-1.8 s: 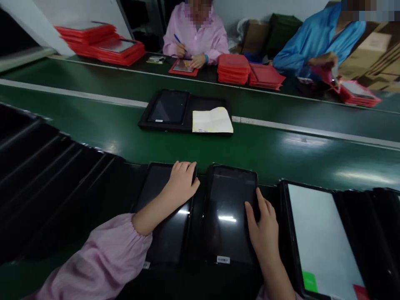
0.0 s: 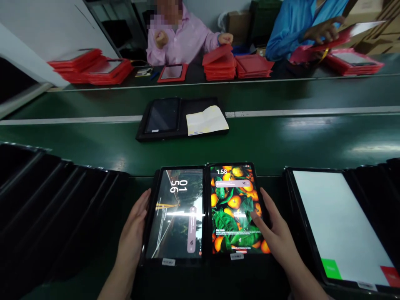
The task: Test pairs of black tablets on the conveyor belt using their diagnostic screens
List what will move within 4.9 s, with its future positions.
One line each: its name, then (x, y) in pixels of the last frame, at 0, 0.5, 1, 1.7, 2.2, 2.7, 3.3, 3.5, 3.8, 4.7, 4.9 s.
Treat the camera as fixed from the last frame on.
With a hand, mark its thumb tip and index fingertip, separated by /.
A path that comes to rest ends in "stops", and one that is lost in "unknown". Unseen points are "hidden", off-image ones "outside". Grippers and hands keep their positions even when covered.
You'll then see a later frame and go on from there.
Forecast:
black tablet: (177, 213) (182, 207) stops
black tablet: (237, 208) (240, 203) (238, 200) stops
left hand: (146, 202)/(146, 191) (158, 199)/(156, 180) (167, 190)/(155, 172) (160, 190)/(155, 180) (164, 229)/(150, 189) (168, 213)/(140, 186) (167, 231)/(148, 191) (171, 245)/(155, 195) (166, 242)/(151, 196) (157, 235)/(147, 195) (157, 231)/(145, 195)
right hand: (251, 208)/(255, 188) (253, 203)/(255, 186) (255, 243)/(243, 243) (267, 225)/(250, 222) (254, 231)/(243, 232) (258, 228)/(243, 225) (242, 242)/(233, 249) (236, 244)/(226, 246) (234, 240)/(222, 239) (246, 232)/(231, 230) (253, 225)/(237, 222)

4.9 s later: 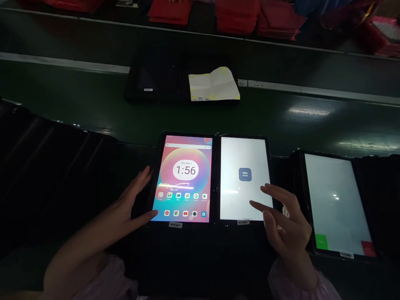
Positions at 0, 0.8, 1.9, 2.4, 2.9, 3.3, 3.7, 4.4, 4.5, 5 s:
right hand: (263, 204)/(247, 200) (269, 191)/(255, 183) (249, 184)/(237, 182) (265, 175)/(253, 170) (268, 172)/(256, 169) (242, 175)/(231, 169) (198, 169)/(192, 168) (183, 181)/(176, 178) (177, 185)/(170, 182) (196, 170)/(191, 167)

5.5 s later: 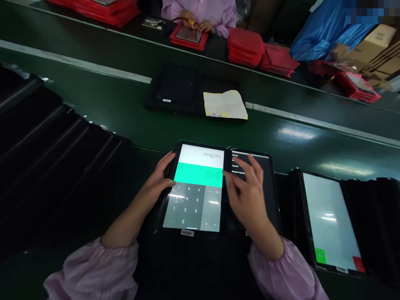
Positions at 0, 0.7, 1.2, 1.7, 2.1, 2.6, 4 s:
left hand: (173, 178)/(176, 153) (179, 160)/(179, 146) (180, 156)/(179, 145) (179, 157)/(181, 146) (177, 158)/(180, 146) (185, 161)/(180, 144) (178, 153)/(177, 141)
right hand: (229, 176)/(220, 173) (275, 185)/(273, 173) (275, 187)/(271, 177) (253, 197)/(245, 187) (258, 192)/(248, 195) (267, 185)/(256, 182) (266, 190)/(252, 185)

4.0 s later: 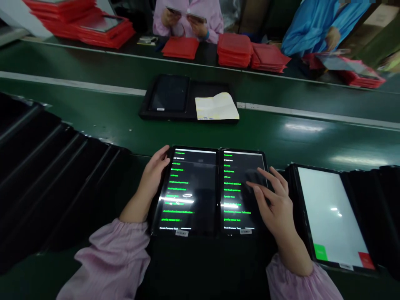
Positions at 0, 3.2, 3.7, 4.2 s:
black tablet: hidden (151, 264) (214, 240) (213, 237)
right hand: (255, 186)/(243, 182) outside/(186, 202) (274, 263)/(237, 206) (286, 258)/(256, 205)

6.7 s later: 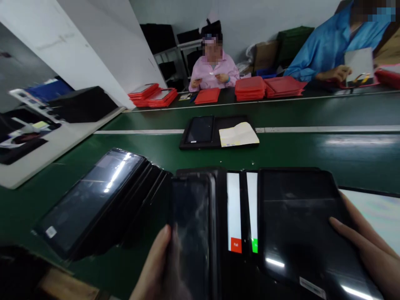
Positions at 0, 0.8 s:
black tablet: (306, 233) (282, 224)
black tablet: (191, 238) (213, 214)
left hand: (164, 213)/(185, 224) (224, 189)/(218, 173)
right hand: (325, 204)/(331, 191) (288, 197)/(299, 185)

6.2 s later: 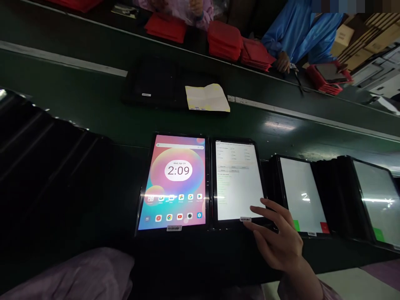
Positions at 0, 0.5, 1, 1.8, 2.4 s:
right hand: (259, 224)/(243, 224) (250, 214)/(236, 210) (238, 215)/(228, 215) (260, 210)/(246, 210) (267, 170)/(257, 167)

